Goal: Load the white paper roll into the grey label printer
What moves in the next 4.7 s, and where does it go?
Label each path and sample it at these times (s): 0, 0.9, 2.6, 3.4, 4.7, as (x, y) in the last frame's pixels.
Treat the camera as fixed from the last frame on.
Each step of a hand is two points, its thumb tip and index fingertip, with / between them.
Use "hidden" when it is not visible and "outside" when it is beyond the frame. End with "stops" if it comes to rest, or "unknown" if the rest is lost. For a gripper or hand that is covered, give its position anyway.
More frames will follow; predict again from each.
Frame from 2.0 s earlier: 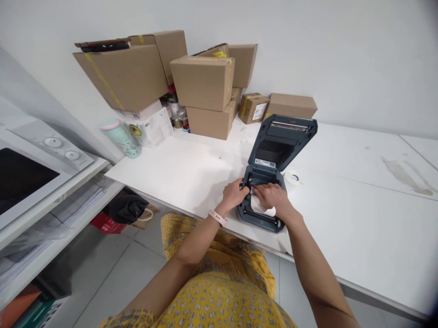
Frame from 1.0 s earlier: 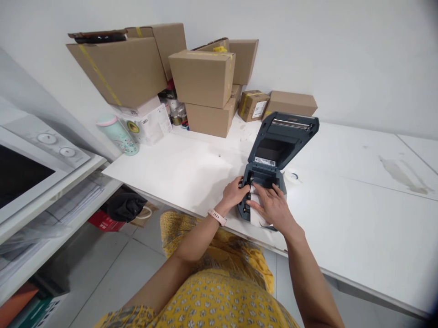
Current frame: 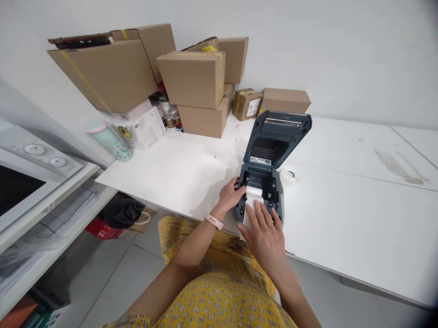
grey label printer: (264, 175) (263, 176) (268, 180) (267, 193) (261, 193)
left hand: (245, 188)/(244, 179) (247, 188)/(243, 179) (263, 109)/(273, 124) (248, 210)/(260, 203) (268, 228)/(262, 242)
right hand: (242, 222)/(246, 204) (245, 227)/(248, 210) (256, 256)/(256, 243) (287, 230)/(278, 210) (264, 198)/(258, 189)

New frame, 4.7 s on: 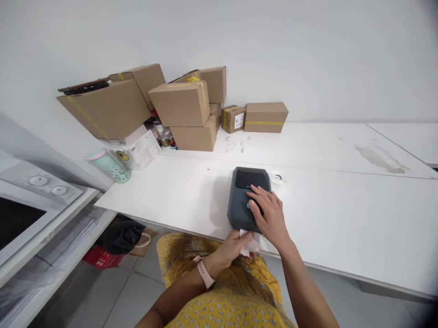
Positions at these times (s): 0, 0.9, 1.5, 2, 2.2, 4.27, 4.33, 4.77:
grey label printer: (249, 198) (250, 198) (252, 191) (252, 182) stops
small white paper roll: hidden hidden hidden (249, 199) (249, 199) hidden (296, 199) (292, 202)
left hand: (258, 231)/(256, 246) (220, 216)/(226, 227) (223, 198)/(225, 184) (238, 202)/(233, 190) (238, 202)/(234, 190) (232, 194)/(231, 184) stops
right hand: (251, 202)/(246, 194) (251, 201)/(261, 182) (279, 189)/(274, 170) (288, 111)/(265, 125) (284, 104)/(263, 122) unknown

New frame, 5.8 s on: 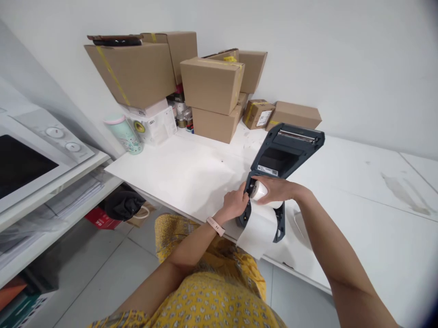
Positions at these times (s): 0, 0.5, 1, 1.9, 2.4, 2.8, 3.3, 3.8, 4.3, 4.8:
grey label printer: (270, 180) (270, 180) (271, 180) (272, 181) (272, 181) (271, 186) (264, 201) stops
left hand: (246, 193)/(245, 182) (246, 193)/(245, 182) (246, 193)/(246, 184) (271, 227)/(276, 219) (267, 260)/(270, 244) (255, 267)/(261, 256) (247, 268)/(253, 265) (252, 214)/(250, 208) (253, 213)/(249, 206) (248, 235)/(238, 215)
right hand: (259, 203)/(251, 177) (257, 204)/(255, 189) (251, 236)/(249, 220) (248, 237)/(245, 228) unknown

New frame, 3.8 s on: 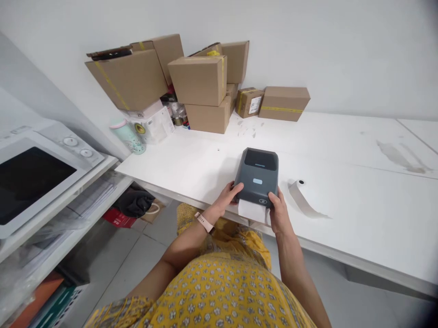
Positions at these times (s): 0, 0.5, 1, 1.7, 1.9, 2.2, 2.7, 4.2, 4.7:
grey label printer: (258, 178) (259, 179) (258, 179) (257, 178) (257, 178) (257, 177) (257, 177) (261, 160) (261, 160)
left hand: (242, 184)/(243, 183) (244, 185)/(243, 182) (242, 205)/(234, 192) (257, 206)/(243, 217) unknown
right hand: (269, 191)/(271, 182) (269, 193)/(273, 183) (268, 192)/(277, 179) (267, 192)/(262, 179) (267, 193)/(257, 185) (263, 192)/(256, 184) (260, 188)/(257, 184) (290, 105)/(301, 96) (251, 177)/(247, 162)

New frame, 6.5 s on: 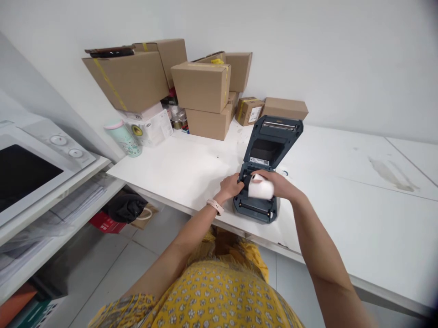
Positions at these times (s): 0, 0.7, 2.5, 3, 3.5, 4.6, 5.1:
grey label printer: (261, 170) (261, 170) (261, 173) (259, 187) stops
left hand: (240, 183)/(241, 176) (240, 184)/(242, 176) (252, 217)/(233, 188) (243, 198)/(230, 184) (251, 196)/(241, 181) (257, 216)/(249, 228) (233, 203)/(237, 195)
right hand: (256, 181)/(252, 176) (253, 196)/(247, 193) (310, 129)/(290, 126) (273, 203)/(276, 190) (271, 204)/(281, 191) (268, 205)/(259, 196) (266, 211)/(278, 194)

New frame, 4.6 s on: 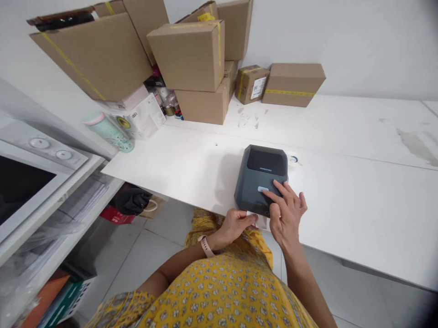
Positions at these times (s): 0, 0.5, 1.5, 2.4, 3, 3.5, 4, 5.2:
grey label printer: (262, 179) (264, 180) (266, 160) stops
small white paper roll: (258, 180) (258, 180) (258, 180) (259, 178) (295, 186) stops
large white paper roll: (294, 162) (294, 162) (294, 162) (294, 162) (294, 162) (293, 164) (285, 162) (257, 175)
left hand: (260, 214)/(253, 226) (232, 203)/(237, 192) (244, 189)/(240, 177) (243, 177)/(238, 154) (243, 176)/(243, 155) stops
right hand: (273, 202)/(262, 192) (271, 210)/(286, 189) (303, 103)/(323, 79) (256, 177)/(251, 170) (287, 187)/(292, 181) (284, 170)/(290, 155) (277, 168)/(276, 151) (242, 220)/(242, 201)

